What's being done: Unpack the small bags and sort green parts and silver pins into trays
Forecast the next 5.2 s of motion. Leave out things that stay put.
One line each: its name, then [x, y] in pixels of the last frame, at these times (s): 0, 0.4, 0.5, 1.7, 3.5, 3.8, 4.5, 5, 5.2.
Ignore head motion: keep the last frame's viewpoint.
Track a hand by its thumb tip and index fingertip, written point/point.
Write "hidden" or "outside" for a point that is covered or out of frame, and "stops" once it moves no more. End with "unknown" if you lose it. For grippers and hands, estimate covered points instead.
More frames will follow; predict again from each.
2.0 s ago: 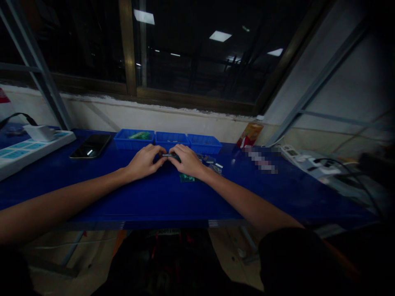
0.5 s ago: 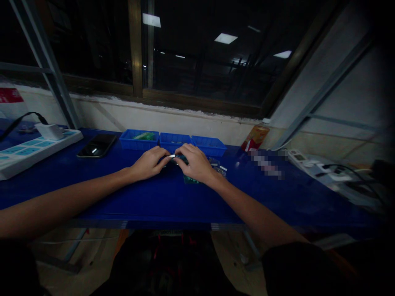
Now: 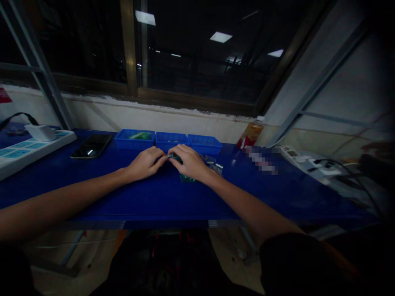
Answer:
right hand: [171, 159]/[169, 156] [171, 157]/[171, 157] [171, 156]/[171, 157] [170, 160]/[170, 156] [161, 159]/[157, 157] [167, 158]/[165, 153] [168, 152]/[169, 158] [167, 154]/[167, 152] [167, 152]/[167, 153]

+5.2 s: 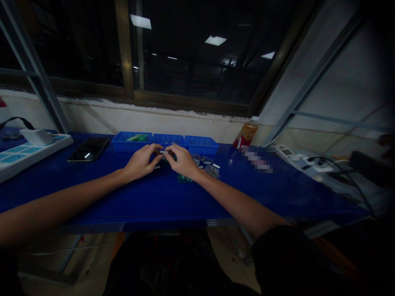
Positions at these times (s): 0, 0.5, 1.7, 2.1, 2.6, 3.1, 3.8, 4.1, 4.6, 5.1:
small silver pin: [164, 152] [163, 153] [164, 152] [164, 153] [179, 143] hidden hidden hidden hidden hidden
small silver pin: [156, 168] [156, 168] [156, 168] [156, 168] [156, 168] [157, 168] [158, 159] [158, 159] [160, 160] [161, 158]
left hand: [161, 156]/[162, 151] [160, 154]/[160, 152] [160, 154]/[161, 152] [160, 154]/[161, 152] [157, 172]/[154, 167] [159, 171]/[154, 167] [157, 159]/[155, 158] [157, 160]/[155, 159] [159, 159]/[157, 160] [160, 159]/[159, 158]
right hand: [164, 154]/[164, 154] [165, 156]/[164, 153] [165, 154]/[164, 154] [165, 156]/[164, 153] [179, 143]/[180, 145] [181, 143]/[184, 144] [163, 157]/[164, 153] [160, 163]/[160, 158] [161, 162]/[162, 159] [164, 160]/[163, 157]

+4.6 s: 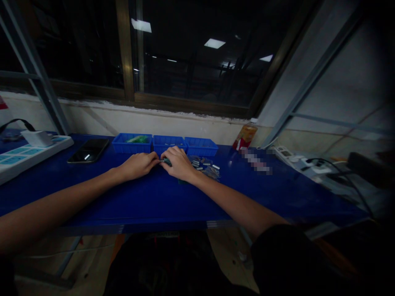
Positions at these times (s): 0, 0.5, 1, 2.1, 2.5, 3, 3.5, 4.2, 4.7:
left hand: [159, 161]/[156, 162] [160, 160]/[159, 159] [159, 158]/[160, 157] stops

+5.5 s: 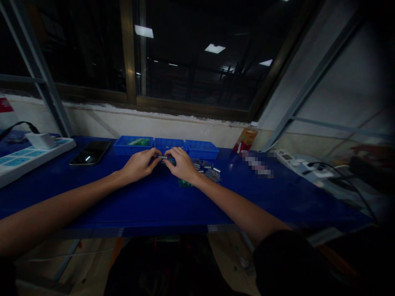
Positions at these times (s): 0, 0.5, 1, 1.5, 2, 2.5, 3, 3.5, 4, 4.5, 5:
small silver pin: [163, 157] [163, 157] [163, 157] [163, 157] [163, 156] [162, 157] [163, 157] [163, 157] [163, 157] [176, 148] [182, 148]
left hand: [159, 159]/[161, 156] [159, 159]/[161, 156] [159, 159]/[161, 156] [160, 160]/[160, 156] [159, 161]/[161, 155] [159, 159]/[160, 156] [160, 161]/[161, 155] [160, 159]/[161, 157] [160, 158]/[161, 157] [164, 170]/[165, 161] [167, 177]/[170, 165]
right hand: [164, 160]/[164, 157] [164, 160]/[164, 157] [165, 160]/[165, 158] [165, 160]/[165, 158] [165, 159]/[165, 158] [165, 161]/[164, 158] [164, 159]/[165, 158] [164, 160]/[165, 158] [164, 160]/[164, 157] [177, 150]/[178, 150] [180, 148]/[183, 150]

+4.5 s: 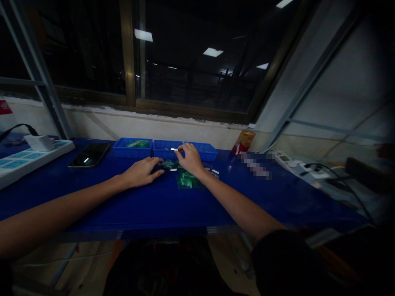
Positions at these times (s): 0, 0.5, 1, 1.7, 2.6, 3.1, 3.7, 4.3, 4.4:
small clear bag of green parts: [168, 164] [168, 164] [168, 164] [168, 164] [168, 164] [159, 168] [157, 161] [160, 157] [162, 160]
left hand: [163, 171]/[164, 162] [166, 179]/[169, 167] [166, 179]/[169, 168] [166, 179]/[169, 169] [165, 173]/[166, 162] [161, 160]/[160, 165] [158, 156]/[159, 154] [161, 158]/[161, 155] [161, 161]/[164, 158]
right hand: [176, 151]/[177, 152] [180, 150]/[182, 152] [181, 149]/[183, 150] [178, 151]/[179, 151] [172, 157]/[167, 152] [165, 166]/[159, 167] [164, 168]/[157, 171] [162, 157]/[160, 165] [165, 152]/[161, 164]

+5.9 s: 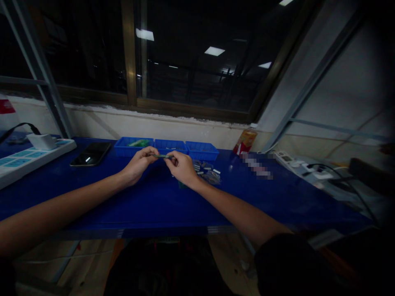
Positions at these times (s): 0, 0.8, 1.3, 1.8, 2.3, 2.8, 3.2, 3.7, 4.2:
small clear bag of green parts: [161, 156] [162, 153] [164, 157] [166, 153] [160, 156] [169, 154] [165, 153] [160, 149] [167, 154]
left hand: [159, 158]/[158, 156] [159, 154]/[157, 155] [156, 156]/[160, 156] [159, 157]/[163, 157] [157, 152]/[157, 153] [159, 161]/[168, 160] [156, 145]/[162, 158] [155, 148]/[154, 149] [159, 158]/[163, 159]
right hand: [165, 159]/[165, 160] [171, 158]/[166, 156] [169, 154]/[168, 161] [169, 154]/[171, 157] [166, 162]/[161, 159] [170, 154]/[169, 156] stops

